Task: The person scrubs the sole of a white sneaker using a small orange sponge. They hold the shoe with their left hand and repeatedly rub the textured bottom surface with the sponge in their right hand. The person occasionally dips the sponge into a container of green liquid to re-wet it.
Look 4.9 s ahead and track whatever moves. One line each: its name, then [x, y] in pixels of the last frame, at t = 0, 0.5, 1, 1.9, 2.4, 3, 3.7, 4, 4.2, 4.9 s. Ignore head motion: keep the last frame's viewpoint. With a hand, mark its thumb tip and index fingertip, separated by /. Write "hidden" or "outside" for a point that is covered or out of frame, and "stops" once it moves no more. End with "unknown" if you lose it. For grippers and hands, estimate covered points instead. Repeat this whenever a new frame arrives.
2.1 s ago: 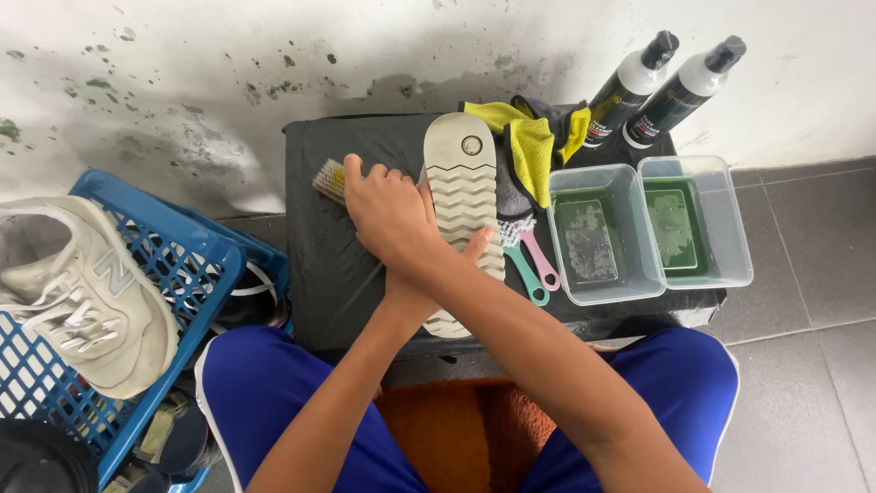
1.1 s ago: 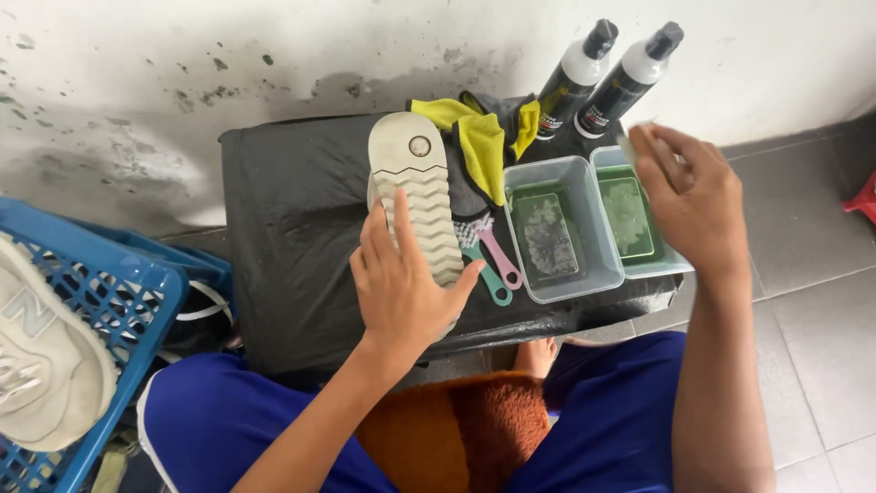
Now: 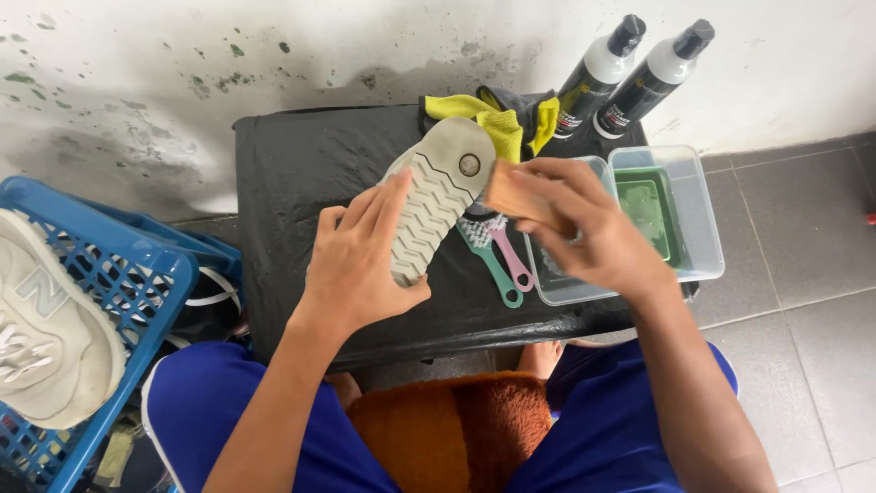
orange sponge-like block brush: [531, 200] [479, 218] [511, 184] [492, 218] [466, 247] [492, 209] [456, 246] [495, 196] [466, 224] [468, 225]
left hand: [418, 278]/[403, 173] [429, 275]/[395, 178] [430, 269]/[393, 195] [430, 268]/[389, 191] [432, 266]/[391, 190] [432, 269]/[391, 191] [432, 272]/[393, 196] stops
right hand: [521, 231]/[511, 178] [464, 246]/[458, 204] [492, 210]/[498, 168] [478, 227]/[484, 189] [454, 265]/[450, 226] [471, 237]/[464, 200] [445, 272]/[438, 240] [476, 209]/[481, 180] [450, 257]/[444, 227] [459, 233]/[459, 201]

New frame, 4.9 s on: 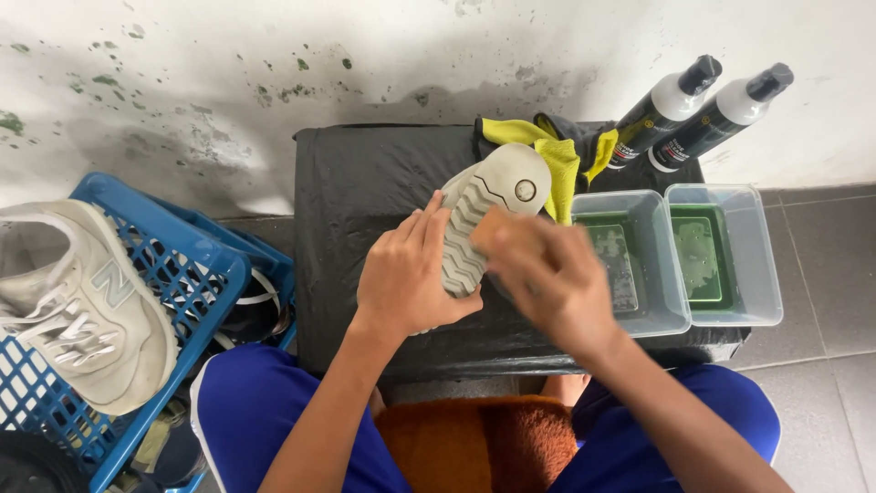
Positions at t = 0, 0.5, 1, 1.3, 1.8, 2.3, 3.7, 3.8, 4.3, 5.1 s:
orange sponge-like block brush: [515, 245] [499, 260] [537, 210] [520, 222] [574, 175] [546, 198] [560, 196] [560, 196] [550, 206] [556, 185]
right hand: [503, 252]/[508, 221] [486, 277]/[489, 250] [512, 250]/[511, 213] [508, 258]/[496, 221] [550, 204]/[556, 168] [541, 212]/[543, 177] [543, 225]/[539, 194] [555, 214]/[554, 179] [529, 238]/[529, 206] [544, 210]/[547, 174]

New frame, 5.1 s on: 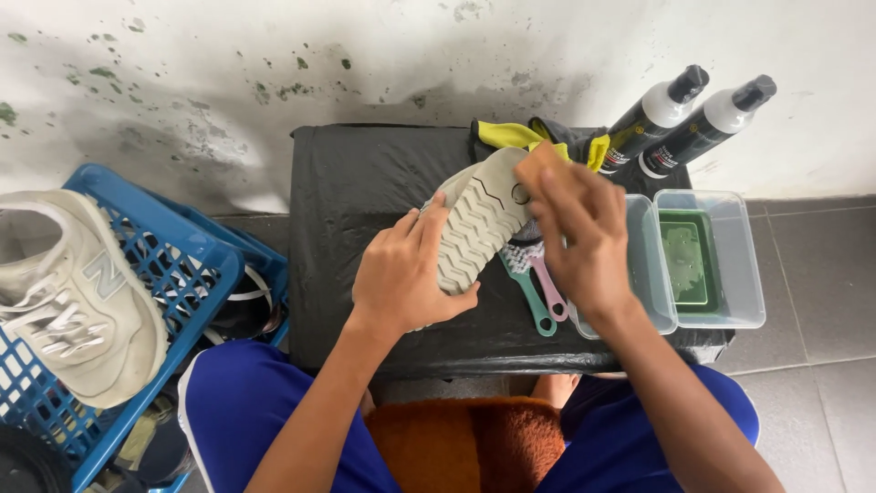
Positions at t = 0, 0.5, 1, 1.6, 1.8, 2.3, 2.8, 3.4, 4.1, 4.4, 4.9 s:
orange sponge-like block brush: [552, 186] [508, 215] [557, 172] [539, 183] [501, 212] [542, 173] [509, 205] [532, 200] [711, 235] [700, 242] [554, 203]
right hand: [539, 211]/[543, 175] [502, 243]/[492, 206] [538, 204]/[543, 160] [522, 216]/[516, 177] [499, 231]/[490, 193] [522, 210]/[520, 169] [511, 223]/[506, 182] [516, 233]/[522, 189] [694, 248]/[711, 220] [690, 260]/[697, 234] [546, 238]/[548, 195]

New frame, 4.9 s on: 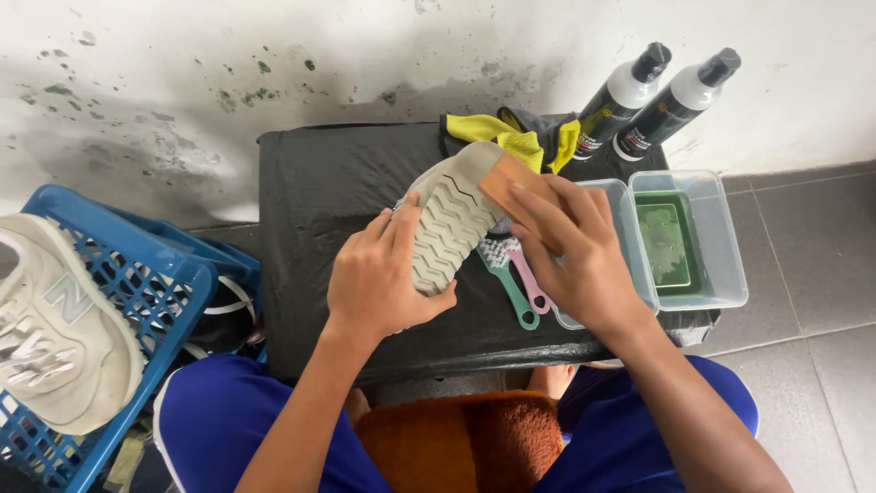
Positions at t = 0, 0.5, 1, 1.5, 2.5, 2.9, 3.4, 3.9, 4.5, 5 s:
orange sponge-like block brush: [523, 196] [515, 176] [472, 207] [509, 171] [521, 157] [512, 177] [479, 210] [510, 187] [472, 217] [506, 188]
right hand: [518, 232]/[516, 188] [507, 209]/[505, 168] [472, 242]/[458, 202] [501, 206]/[497, 165] [508, 194]/[506, 153] [504, 202]/[508, 162] [476, 244]/[468, 206] [493, 222]/[497, 186] [465, 253]/[457, 219] [488, 223]/[487, 186]

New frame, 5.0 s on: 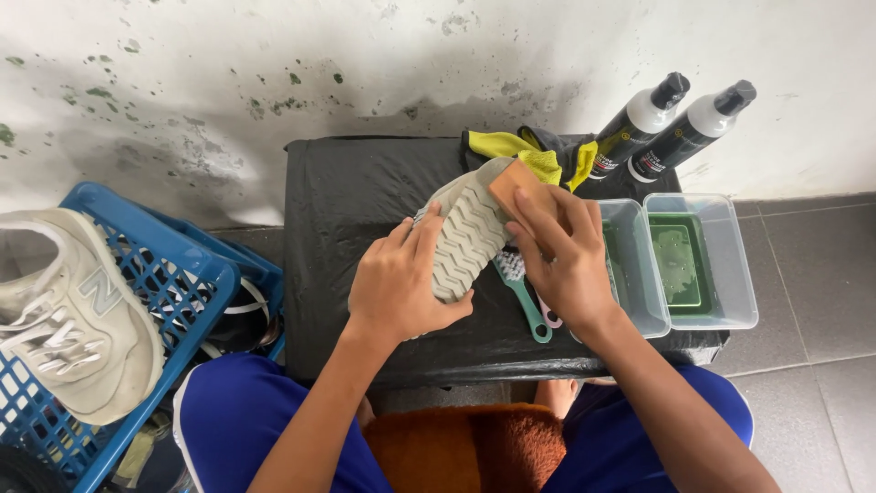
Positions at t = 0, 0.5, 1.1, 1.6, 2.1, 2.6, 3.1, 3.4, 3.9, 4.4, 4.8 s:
orange sponge-like block brush: [527, 203] [493, 234] [538, 197] [505, 228] [485, 247] [512, 218] [531, 211] [526, 211] [519, 222] [488, 247] [496, 239]
right hand: [508, 235]/[509, 200] [495, 250]/[491, 220] [520, 230]/[524, 196] [504, 249]/[504, 211] [480, 280]/[470, 242] [497, 255]/[491, 221] [519, 235]/[523, 197] [511, 248]/[507, 212] [513, 243]/[518, 205] [492, 268]/[485, 232] [495, 268]/[492, 232]

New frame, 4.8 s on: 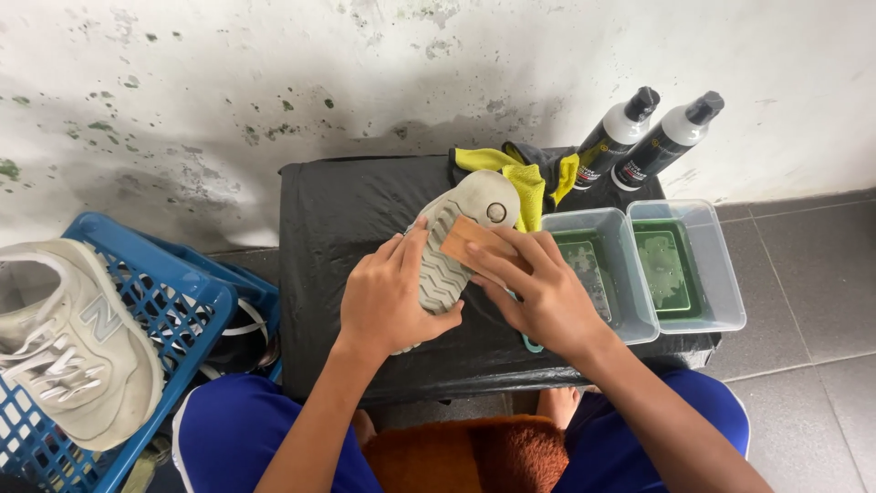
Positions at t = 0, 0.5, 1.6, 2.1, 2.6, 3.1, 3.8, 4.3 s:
orange sponge-like block brush: [483, 251] [517, 220] [519, 208] [523, 207] [494, 223] [491, 226] [504, 224] [473, 249]
right hand: [483, 279]/[478, 244] [501, 257]/[498, 225] [502, 248]/[503, 209] [520, 231]/[522, 194] [492, 258]/[481, 225] [484, 268]/[475, 235] [500, 249]/[501, 212] [475, 286]/[460, 251]

